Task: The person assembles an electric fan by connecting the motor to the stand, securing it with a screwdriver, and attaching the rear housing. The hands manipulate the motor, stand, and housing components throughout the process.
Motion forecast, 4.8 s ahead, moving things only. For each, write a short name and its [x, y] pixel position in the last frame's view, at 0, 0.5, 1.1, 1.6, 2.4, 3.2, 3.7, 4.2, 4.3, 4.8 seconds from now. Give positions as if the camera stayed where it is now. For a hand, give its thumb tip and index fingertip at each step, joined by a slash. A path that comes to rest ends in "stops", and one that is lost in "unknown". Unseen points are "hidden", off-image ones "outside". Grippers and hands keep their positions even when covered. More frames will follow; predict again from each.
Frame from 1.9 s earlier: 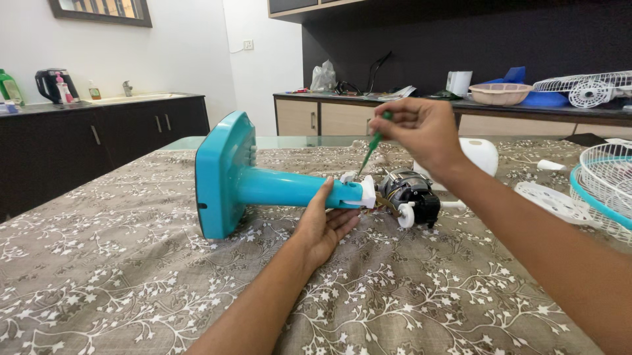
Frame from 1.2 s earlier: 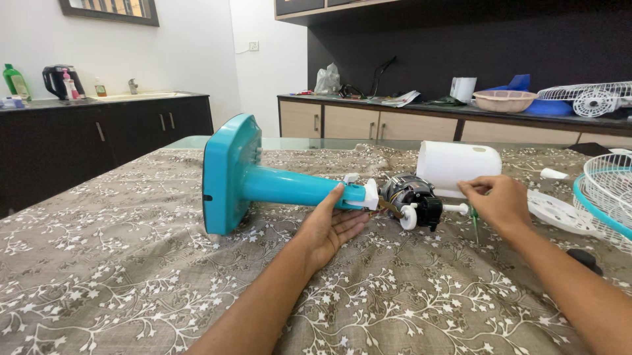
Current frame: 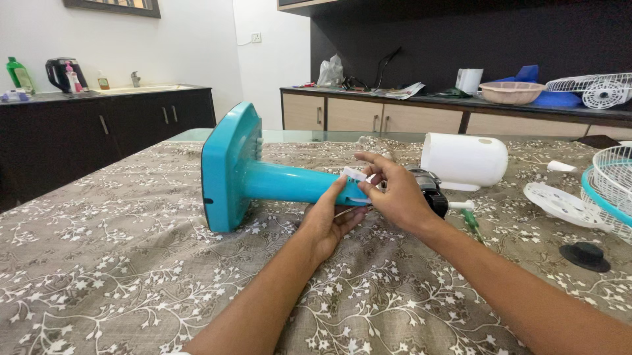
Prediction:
right hand: [360, 188]/[356, 153] [369, 188]/[372, 147] [359, 183]/[358, 138] [355, 201]/[352, 157] [361, 193]/[365, 160] [361, 191]/[362, 162] [359, 187]/[366, 157] [355, 190]/[363, 154] [355, 186]/[365, 149] [355, 190]/[362, 157]

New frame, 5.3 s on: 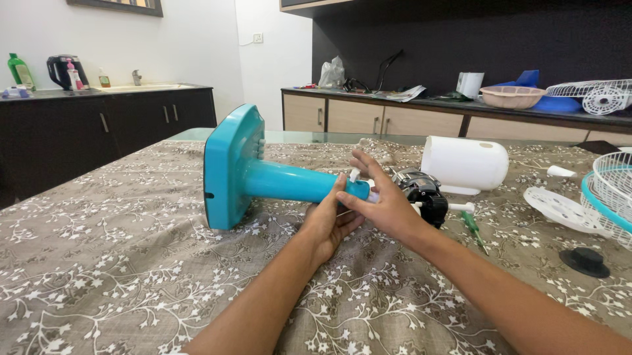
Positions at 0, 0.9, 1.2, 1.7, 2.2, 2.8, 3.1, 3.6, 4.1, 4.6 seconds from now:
right hand: [342, 197]/[355, 151] [357, 191]/[368, 155] [353, 179]/[355, 146] [359, 180]/[354, 154] [378, 176]/[354, 148] [361, 179]/[343, 161] [352, 174]/[347, 162] [359, 178]/[345, 164] [372, 172]/[346, 159] [351, 175]/[348, 165]

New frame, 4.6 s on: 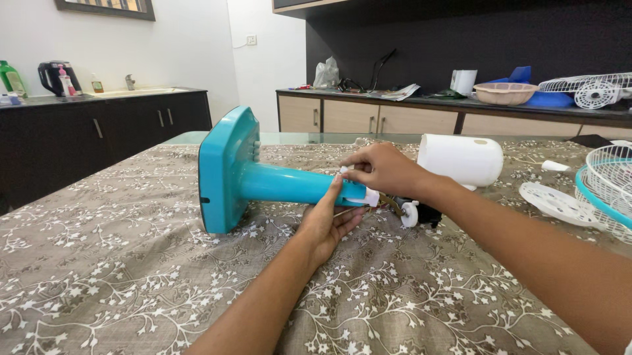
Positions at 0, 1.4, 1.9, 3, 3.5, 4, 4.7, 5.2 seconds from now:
fan motor: [419, 210] [419, 210] [419, 210] [419, 210] [419, 210] [419, 210] [419, 210] [412, 196]
left hand: [339, 179]/[346, 190] [337, 180]/[348, 192] [338, 179]/[349, 192] [336, 179]/[348, 191] [335, 177]/[350, 191] [337, 176]/[349, 190] [331, 175]/[349, 191] [332, 181]/[315, 188]
right hand: [347, 176]/[344, 167] [346, 168]/[345, 168] [351, 183]/[341, 176] [346, 180]/[337, 170] [356, 169]/[350, 163] [347, 179]/[337, 168] [392, 170]/[382, 179] [430, 168]/[434, 195]

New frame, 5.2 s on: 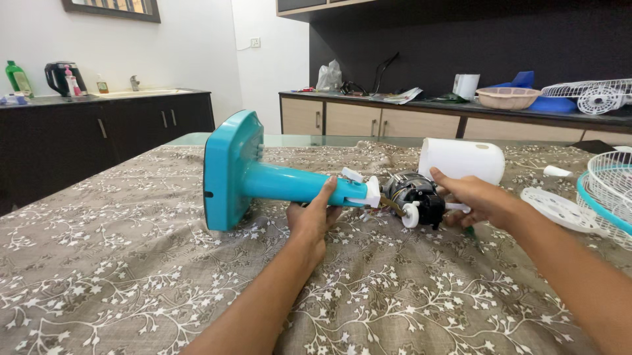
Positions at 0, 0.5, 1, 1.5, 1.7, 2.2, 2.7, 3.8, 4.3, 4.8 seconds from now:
teal fan stand: [264, 180] [265, 169] [257, 169] [243, 177] [241, 181] stops
fan motor: [414, 198] [418, 205] [412, 195] [407, 190] [409, 191] [408, 190] [404, 189] stops
white perforated motor cover plate: [561, 210] [561, 210] [561, 210] [561, 210] [561, 210] [561, 210] [561, 210] [499, 173] [467, 182] [469, 201]
white wing knob: [352, 175] [359, 178] [354, 177] [342, 196] [339, 200] [336, 205] [334, 200] stops
left hand: [334, 182]/[317, 189] [335, 182]/[320, 182] [328, 181]/[316, 175] [318, 195]/[310, 180] [314, 201]/[309, 187] [327, 211]/[328, 197] [312, 177]/[322, 189] stops
right hand: [432, 170]/[436, 197] [426, 171]/[426, 203] [422, 175]/[429, 187] [405, 193]/[410, 181] [403, 193]/[411, 181] [400, 196]/[410, 175] [399, 190]/[408, 177] [492, 179]/[498, 171] [459, 177]/[462, 165] [461, 208]/[467, 195]

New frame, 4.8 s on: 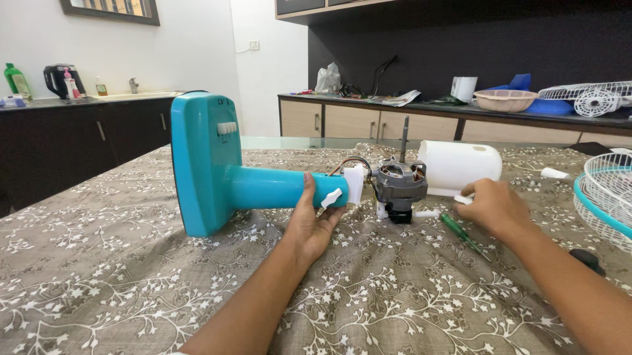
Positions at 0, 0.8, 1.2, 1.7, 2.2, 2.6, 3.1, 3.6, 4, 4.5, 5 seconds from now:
teal fan stand: [241, 184] [241, 185] [238, 182] [214, 165] [222, 168] [216, 167] [213, 166] [210, 168] [209, 171] stops
fan motor: [400, 188] [400, 187] [401, 183] [406, 170] [413, 175] [407, 173] [403, 172] [399, 169] [397, 169] [396, 168] [391, 170]
white perforated motor cover plate: [465, 200] [496, 215] stops
white wing knob: [331, 198] [330, 197] [329, 196] [326, 195] [334, 198] [327, 195] [323, 194] [320, 195] [317, 195] [316, 196] [310, 189]
left hand: [308, 176]/[319, 188] [307, 176]/[317, 189] [307, 175]/[316, 187] [307, 165]/[311, 169] [318, 169]/[330, 175] [309, 166]/[320, 171] [308, 167]/[321, 173] [302, 167]/[307, 172] [299, 166]/[309, 171] [299, 167]/[305, 173] [290, 162]/[301, 172]
right hand: [457, 208]/[464, 195] [393, 206]/[410, 156] [391, 207]/[408, 153] [388, 203]/[420, 142] [391, 204]/[422, 147] [389, 201]/[451, 130] [389, 202]/[445, 132] [387, 203]/[426, 133] [385, 204]/[425, 133] [384, 203]/[423, 131] [388, 197]/[419, 134]

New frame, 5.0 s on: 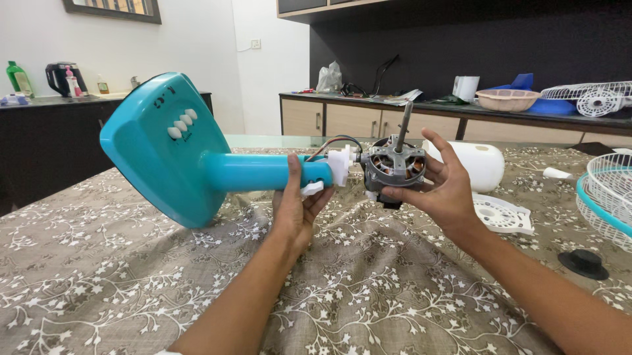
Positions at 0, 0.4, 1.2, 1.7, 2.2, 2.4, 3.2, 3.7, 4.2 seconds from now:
teal fan stand: [206, 169] [214, 168] [229, 169] [230, 171] [229, 154] stops
fan motor: [394, 169] [391, 176] [397, 198] [394, 192] [399, 182] stops
white wing knob: [312, 187] [309, 178] [328, 161] [324, 157] [325, 147] [329, 148] stops
left hand: [292, 159]/[303, 170] [287, 160]/[303, 171] [305, 162]/[313, 187] [306, 161]/[314, 187] [299, 160]/[315, 176] [304, 159]/[313, 173] [302, 157]/[311, 174] [302, 156]/[310, 172] [307, 160]/[313, 174]
right hand: [390, 195]/[422, 132] [392, 183]/[407, 150] [409, 172]/[401, 193] [443, 152]/[400, 191] [426, 158]/[407, 188] [426, 163]/[409, 195] [426, 169]/[413, 199] stops

